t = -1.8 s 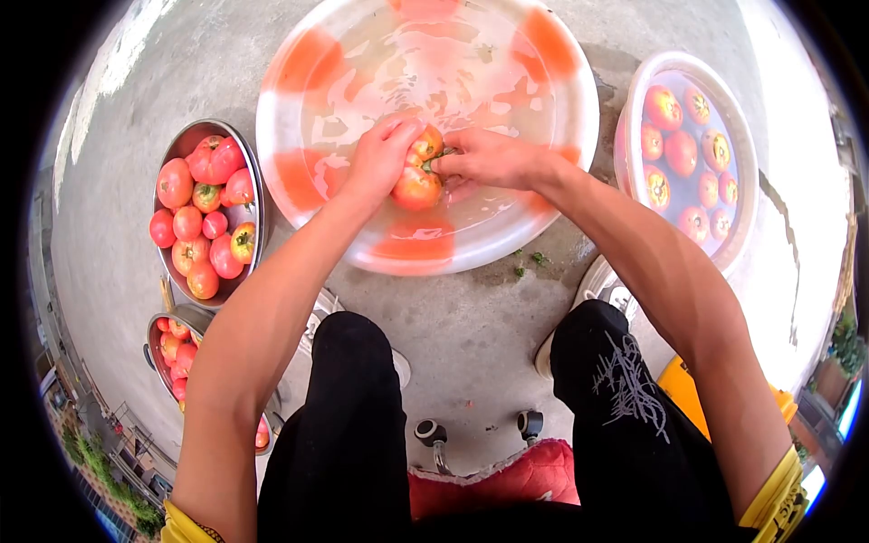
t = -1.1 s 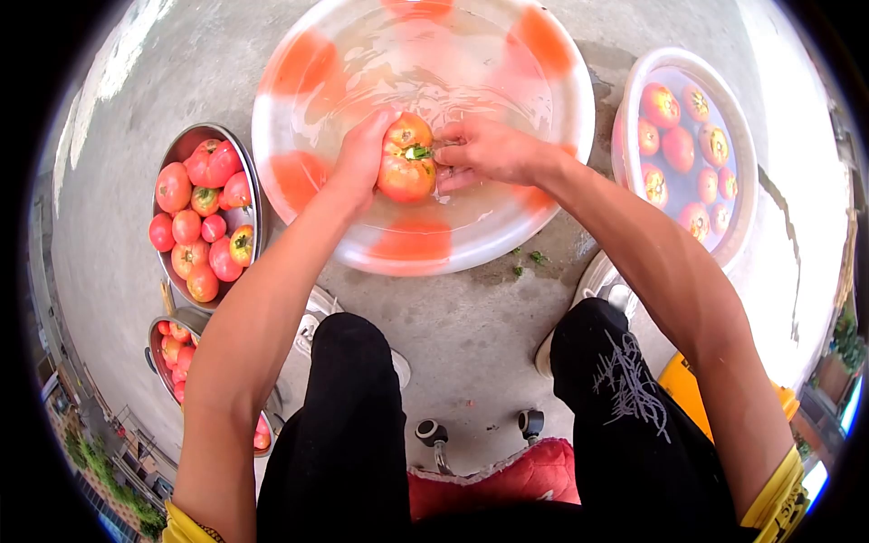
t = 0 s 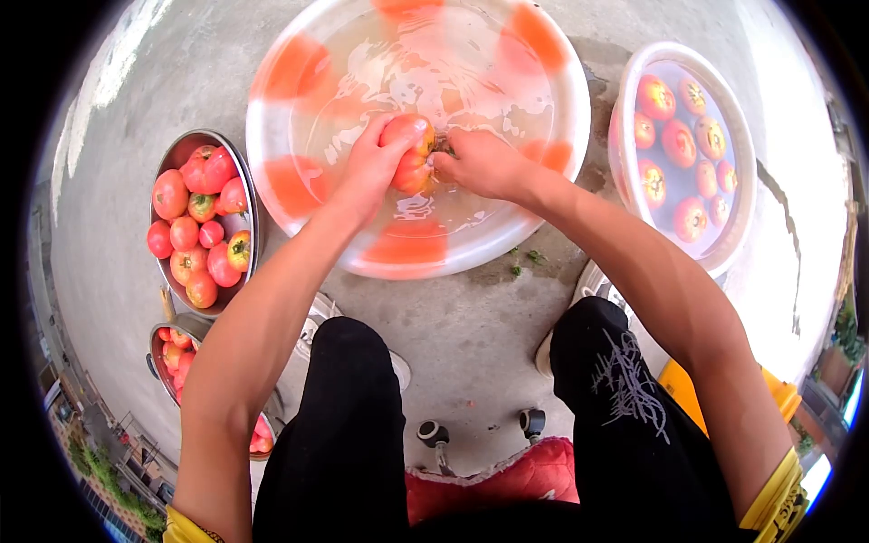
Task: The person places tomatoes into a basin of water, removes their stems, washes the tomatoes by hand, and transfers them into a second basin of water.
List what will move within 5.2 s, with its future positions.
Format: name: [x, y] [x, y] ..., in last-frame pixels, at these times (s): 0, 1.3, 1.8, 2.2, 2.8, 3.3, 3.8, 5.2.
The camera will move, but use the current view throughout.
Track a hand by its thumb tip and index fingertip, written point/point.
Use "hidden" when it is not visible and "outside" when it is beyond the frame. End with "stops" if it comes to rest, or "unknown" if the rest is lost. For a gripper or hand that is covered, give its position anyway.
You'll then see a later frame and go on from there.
large lobed orange-red tomato: [409, 153] [413, 171] [406, 150] [400, 150] [403, 166] [403, 191] [414, 186] [415, 167]
green tomato stem: [441, 145] [435, 151] [451, 137] [451, 138] [474, 162] [506, 196] [522, 248] hidden
left hand: [415, 123]/[414, 120] [418, 122]/[418, 126] [391, 107]/[405, 115] [395, 107]/[409, 117] [401, 110]/[415, 123] [412, 124]/[425, 132] [415, 120]/[429, 132] [235, 186]/[231, 177]
right hand: [431, 159]/[437, 154] [432, 159]/[439, 157] [434, 142]/[439, 151] [446, 141]/[439, 138] [469, 167]/[465, 158] [501, 207]/[499, 198] [539, 273]/[551, 261] [412, 156]/[446, 146]

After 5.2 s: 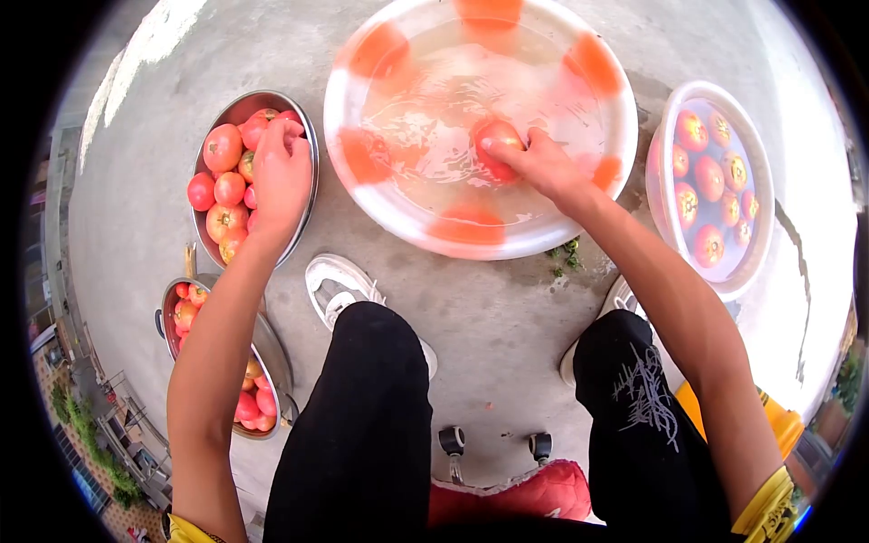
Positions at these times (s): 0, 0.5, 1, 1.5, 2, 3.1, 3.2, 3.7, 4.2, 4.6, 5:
large lobed orange-red tomato: [497, 147] [497, 140] [524, 138] [531, 106] stops
medium red tomato with yellow top: hidden [291, 156] [329, 124] [460, 149] [469, 161] [405, 82] stops
small yellow-shouldered tomato: [287, 215] [287, 215] [287, 215] [287, 215] [287, 215] [290, 211] [290, 211] [269, 168] [484, 156] stops
left hand: [303, 144]/[300, 136] [298, 140]/[279, 152] [345, 106]/[335, 105] [448, 132]/[471, 144] [470, 123]/[486, 150] [330, 142]/[332, 122] [287, 181]/[285, 159] [284, 182]/[266, 156] [492, 170]/[482, 141] [494, 182]/[491, 152] [499, 178]/[481, 139]
right hand: [484, 146]/[508, 148] [488, 158]/[519, 127] [512, 141]/[522, 122] [462, 164]/[475, 138] [477, 138]/[481, 145] [493, 134]/[495, 136] [490, 134]/[493, 139] [501, 129]/[495, 129] [496, 126]/[492, 138] [479, 154]/[495, 161] [491, 144]/[497, 147]

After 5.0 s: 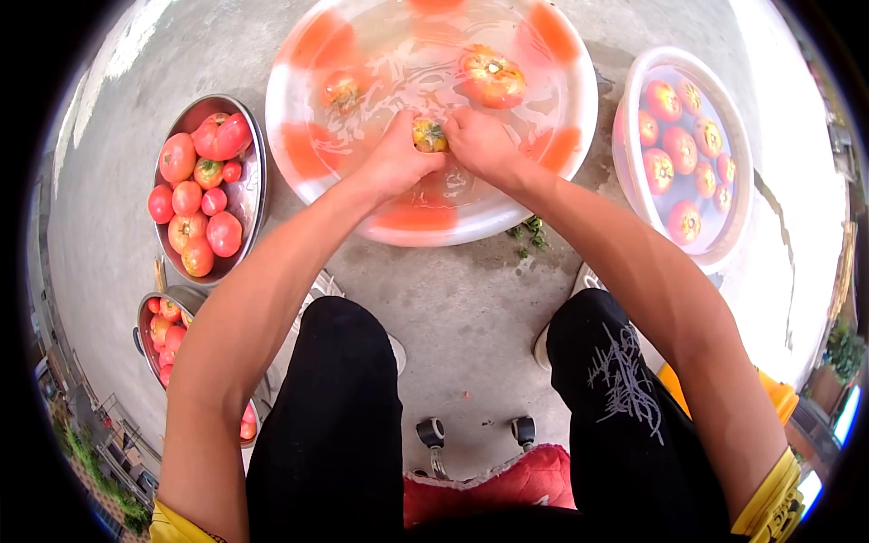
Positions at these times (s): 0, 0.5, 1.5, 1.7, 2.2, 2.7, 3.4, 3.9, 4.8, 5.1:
small yellow-shouldered tomato: [428, 134] [425, 134] [395, 108] stops
round red tomato with green top: [224, 233] [224, 233] [224, 233] [224, 233] [220, 230] [231, 222] [388, 153] [437, 151] [436, 159] [430, 156]
small pink-red tomato: [213, 201] [213, 201] [213, 201] [213, 201] [213, 201] [213, 201] [213, 201] [213, 201] [230, 224] [234, 219]
orange-red tomato: [197, 257] [197, 257] [197, 257] [197, 257] [197, 257] [197, 257] [197, 257] [197, 257] [210, 245] [215, 239]
left hand: [450, 160]/[431, 121] [441, 158]/[420, 116] [396, 161]/[392, 113] [294, 163]/[294, 134] [233, 241]/[213, 213] [242, 216]/[218, 200] [365, 111]/[390, 123] [294, 132]/[297, 127] [236, 240]/[213, 212] [246, 229]/[217, 207]
right hand: [440, 126]/[449, 127] [423, 128]/[432, 123] [503, 121]/[512, 121] [547, 231]/[549, 228] [530, 250]/[508, 234] [450, 181]/[447, 178] [407, 172]/[412, 135] [414, 170]/[446, 135] [418, 184]/[437, 135] [420, 184]/[440, 142]

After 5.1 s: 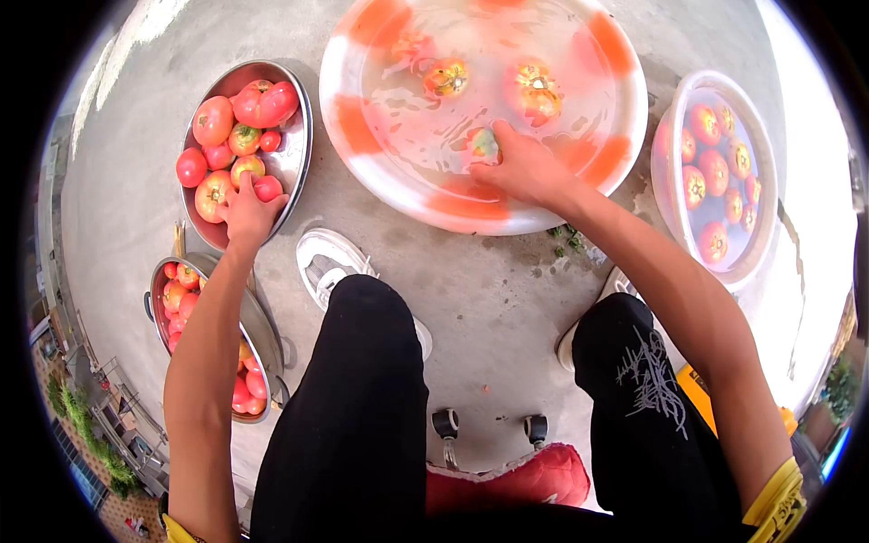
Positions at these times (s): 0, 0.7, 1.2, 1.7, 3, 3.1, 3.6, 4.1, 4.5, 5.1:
round red tomato with green top: [479, 147] [487, 140] [497, 139] [479, 153] [503, 165] stops
small pink-red tomato: [267, 189] [274, 134] [468, 114] [454, 111] stops
orange-red tomato: [246, 208] [275, 182] [330, 140] [407, 94] stops
small orange-red tomato with yellow top: [247, 171] [247, 171] [247, 171] [241, 172] [315, 154] [385, 152] hidden hidden hidden [453, 154]
green-shouldered tomato: [244, 138] [244, 138] [244, 138] [244, 137] [319, 93] [405, 94] [511, 112] [504, 108] [490, 108] [490, 101]
left hand: [279, 200]/[250, 175] [298, 145]/[274, 129] [464, 139]/[453, 99] [266, 137]/[242, 123] [335, 111]/[303, 80] [411, 113]/[380, 75] [505, 136]/[487, 100] [502, 132]/[489, 82] [500, 129]/[471, 103] [493, 121]/[470, 82]
right hand: [473, 173]/[493, 134] [471, 163]/[497, 134] [475, 160]/[499, 124] [488, 155]/[497, 123] [493, 143]/[501, 117] [492, 135]/[499, 113] [493, 103]/[512, 101] [503, 89]/[490, 99] [491, 96]/[501, 123] [492, 105]/[500, 96]

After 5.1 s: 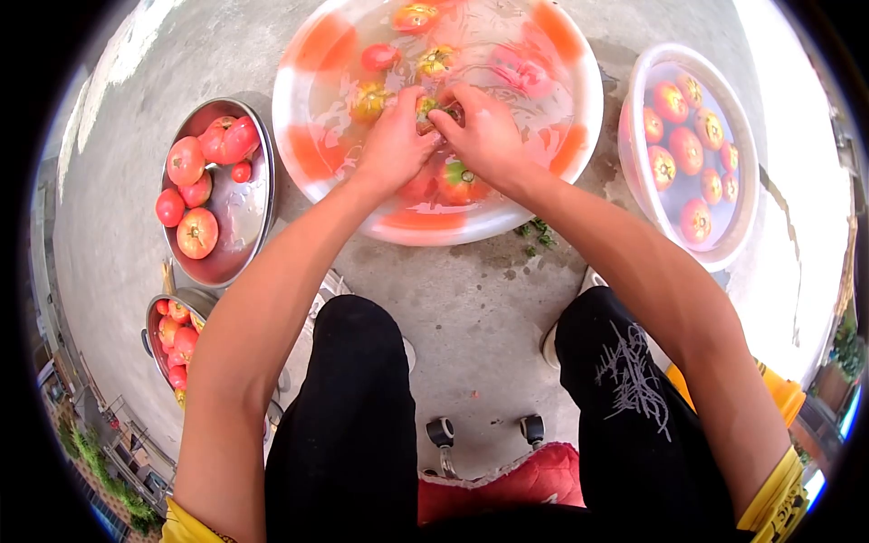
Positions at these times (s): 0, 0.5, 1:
green-shouldered tomato: [428, 111] [385, 113] [385, 113]
left hand: [443, 129]/[418, 94] [268, 109]/[260, 105] [246, 163]/[238, 170]
right hand: [437, 114]/[445, 103] [509, 168]/[517, 155] [514, 263]/[516, 247]

